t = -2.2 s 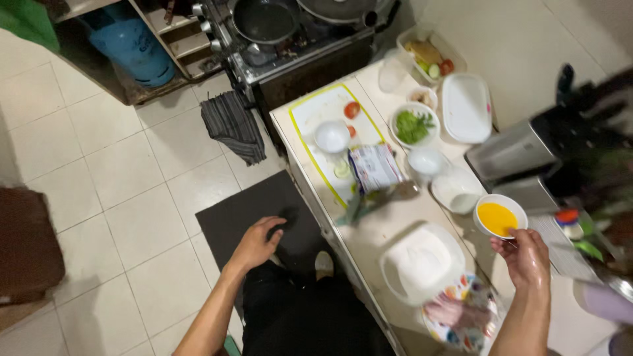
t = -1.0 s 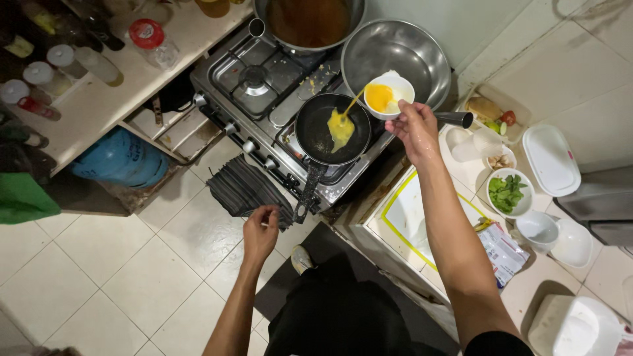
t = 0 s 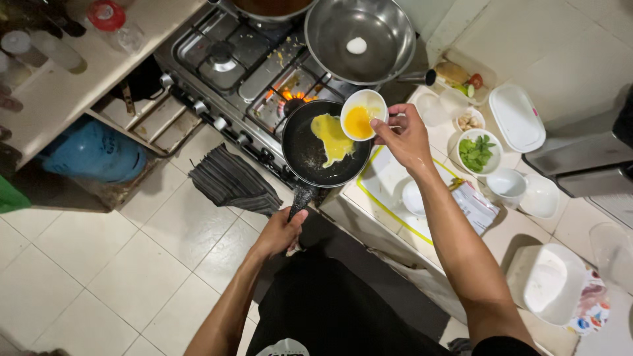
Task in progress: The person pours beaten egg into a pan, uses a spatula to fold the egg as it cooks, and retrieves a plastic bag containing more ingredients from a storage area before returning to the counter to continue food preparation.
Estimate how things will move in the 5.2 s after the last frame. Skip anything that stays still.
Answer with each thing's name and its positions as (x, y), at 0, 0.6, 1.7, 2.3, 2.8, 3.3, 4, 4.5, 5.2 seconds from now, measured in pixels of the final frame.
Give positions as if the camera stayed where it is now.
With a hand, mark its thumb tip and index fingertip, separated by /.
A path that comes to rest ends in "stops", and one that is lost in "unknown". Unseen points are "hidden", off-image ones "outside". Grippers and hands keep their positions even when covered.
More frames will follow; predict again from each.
small white bowl of beaten egg: (363, 115) (355, 137) (367, 135) (378, 125) (416, 150) (404, 152) (399, 162) stops
small black frying pan: (326, 143) (347, 175) (342, 163) (352, 167) (332, 166) (320, 162) (320, 159) (323, 156) (359, 180)
yellow omelette: hidden hidden (340, 166) (352, 170) (330, 165) (319, 163) (321, 161) (324, 157) (357, 182)
left hand: (306, 212)/(297, 226) (326, 242)/(318, 255) (307, 223)/(297, 236) (313, 228)/(303, 239) (295, 228)/(283, 242) (286, 229)/(276, 241) (284, 223)/(274, 235) (284, 221)/(274, 232) (300, 228)/(291, 237)
right hand: (376, 122)/(389, 113) (366, 146)/(380, 131) (372, 149)/(396, 131) (391, 137)/(402, 128) (424, 160)/(430, 160) (416, 160)/(419, 153) (414, 162)/(417, 156) (411, 190)/(412, 188) (367, 255)/(368, 248)

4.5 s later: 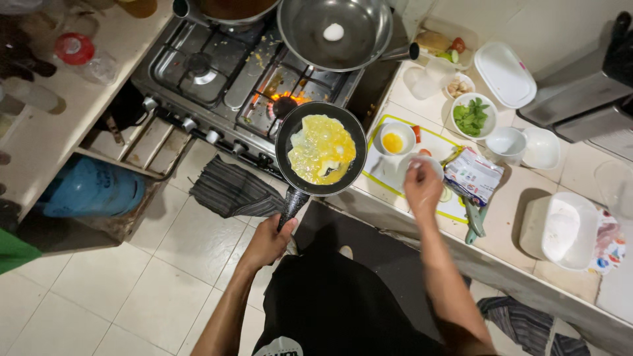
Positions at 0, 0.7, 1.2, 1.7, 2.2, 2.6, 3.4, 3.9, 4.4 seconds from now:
small black frying pan: (320, 148) (358, 165) (447, 177) (522, 184) (533, 181) (562, 192) (466, 209) (392, 208) (444, 184)
yellow omelette: (321, 149) (359, 167) (451, 182) (525, 189) (535, 185) (563, 195) (468, 211) (393, 209) (445, 186)
left hand: (295, 219)/(287, 232) (312, 223)/(304, 233) (402, 233)/(389, 244) (479, 241)/(466, 253) (497, 242)/(488, 255) (537, 263)/(529, 275) (479, 285)/(476, 302) (391, 288)/(388, 303) (419, 259)/(412, 272)
right hand: (413, 165)/(413, 163) (381, 236)/(381, 230) (490, 265)/(487, 259) (565, 255)/(558, 245) (591, 250)/(584, 241) (629, 257)/(623, 245) (540, 225)/(531, 219) (465, 233)/(458, 228) (554, 259)/(546, 248)

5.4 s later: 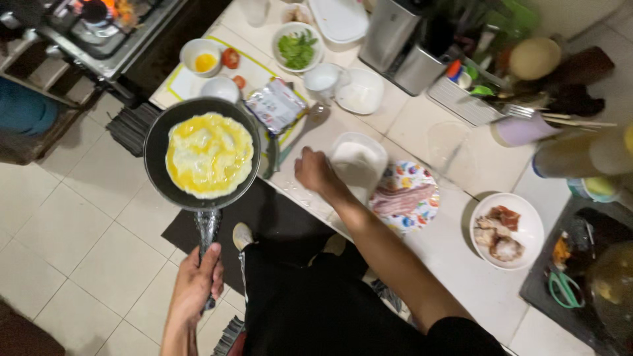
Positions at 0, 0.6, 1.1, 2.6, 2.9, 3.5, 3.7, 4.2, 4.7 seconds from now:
small black frying pan: (202, 153) (143, 129) (179, 105) (237, 104) (203, 113) (109, 103) (91, 91) (79, 67) (62, 30)
spatula with mint green handle: (296, 138) (298, 140) (339, 134) (620, 315) (575, 298) (475, 258) (427, 203) (263, 44) outside
yellow omelette: (209, 155) (148, 132) (187, 110) (245, 109) (210, 118) (118, 108) (95, 95) (80, 71) (59, 30)
left hand: (217, 245)/(216, 263) (123, 214)/(114, 230) (145, 189)/(138, 199) (216, 185)/(212, 193) (172, 197)/(171, 203) (98, 191)/(92, 208) (92, 177)/(86, 192) (78, 148)/(82, 162) (21, 106)/(23, 120)
right hand: (299, 160)/(306, 158) (290, 146)/(301, 152) (326, 146)/(346, 148) (576, 313)/(595, 323) outside (468, 277)/(452, 285) (427, 240)/(428, 246) (290, 100)/(299, 108) (76, 81)/(102, 42)

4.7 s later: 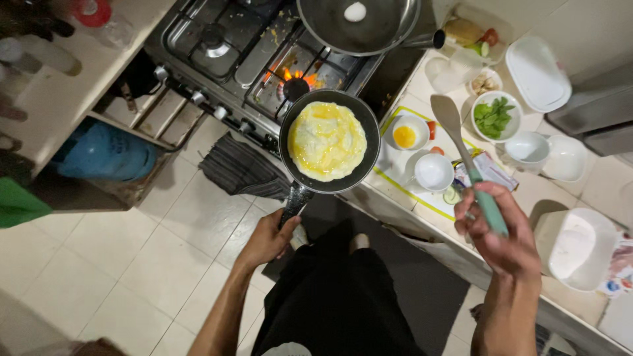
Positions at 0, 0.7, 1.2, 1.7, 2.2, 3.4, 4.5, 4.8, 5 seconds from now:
small black frying pan: (329, 140) (346, 140) (321, 138) (312, 110) (293, 103) (305, 75) stops
spatula with mint green handle: (467, 161) (423, 152) (396, 121) (376, 87) (354, 96) (409, 174) outside outside outside
yellow omelette: (326, 140) (343, 141) (318, 138) (310, 114) (289, 109) (304, 82) stops
left hand: (299, 219)/(293, 229) (311, 212)/(301, 226) (275, 204)/(266, 215) (272, 177)/(267, 190) (245, 161)/(240, 173) (255, 131)/(254, 127) outside outside outside
right hand: (483, 236)/(479, 187) (430, 173)/(430, 154) (415, 132)/(412, 121) (402, 90)/(394, 83) (375, 97)/(368, 90) (452, 197)/(429, 197) outside outside outside

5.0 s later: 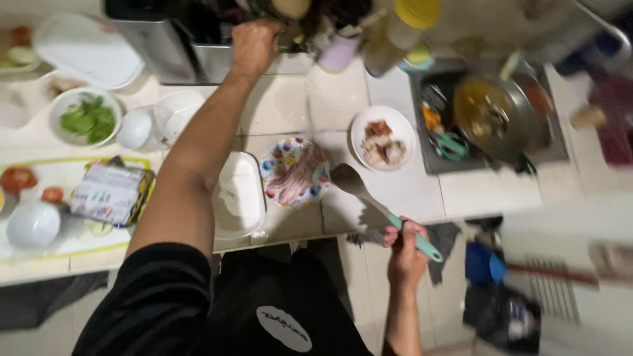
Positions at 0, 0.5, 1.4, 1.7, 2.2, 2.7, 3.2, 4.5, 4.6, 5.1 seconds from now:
spatula with mint green handle: (386, 212) (331, 158) outside outside outside outside outside outside outside outside
left hand: (279, 38)/(282, 31) (129, 217)/(128, 205) outside outside outside outside outside outside outside outside
right hand: (412, 227)/(407, 222) (358, 153)/(352, 154) outside outside outside outside outside outside outside outside

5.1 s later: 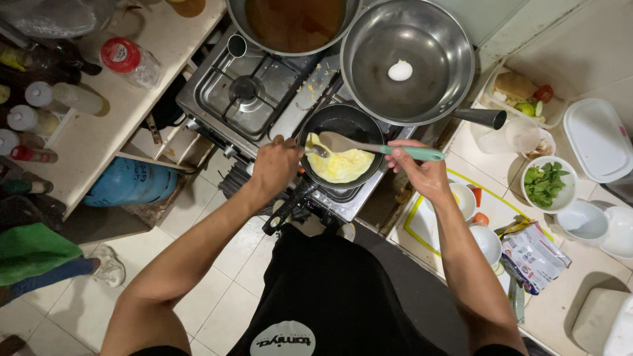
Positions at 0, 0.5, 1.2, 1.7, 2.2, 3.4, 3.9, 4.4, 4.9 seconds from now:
spatula with mint green handle: (382, 149) (397, 167) (393, 157) (414, 165) (381, 139) (377, 157) (418, 139) (407, 141) (391, 173)
metal spoon: (311, 148) (306, 153) (309, 148) (303, 147) (310, 143) (313, 140) (335, 139) (343, 145) (325, 167)
left hand: (294, 162)/(297, 157) (294, 165)/(294, 158) (293, 162)/(297, 155) (285, 153)/(286, 154) (297, 133)/(293, 132) (297, 137)/(294, 137) (316, 137)/(320, 137) (327, 139)/(329, 140) (311, 170)/(311, 175)
right hand: (396, 150)/(390, 144) (408, 170)/(404, 162) (412, 156)/(405, 153) (427, 164)/(424, 161) (395, 142)/(391, 135) (380, 169)/(377, 155) (429, 145)/(427, 137) (429, 139)/(422, 136) (401, 182)/(399, 172)

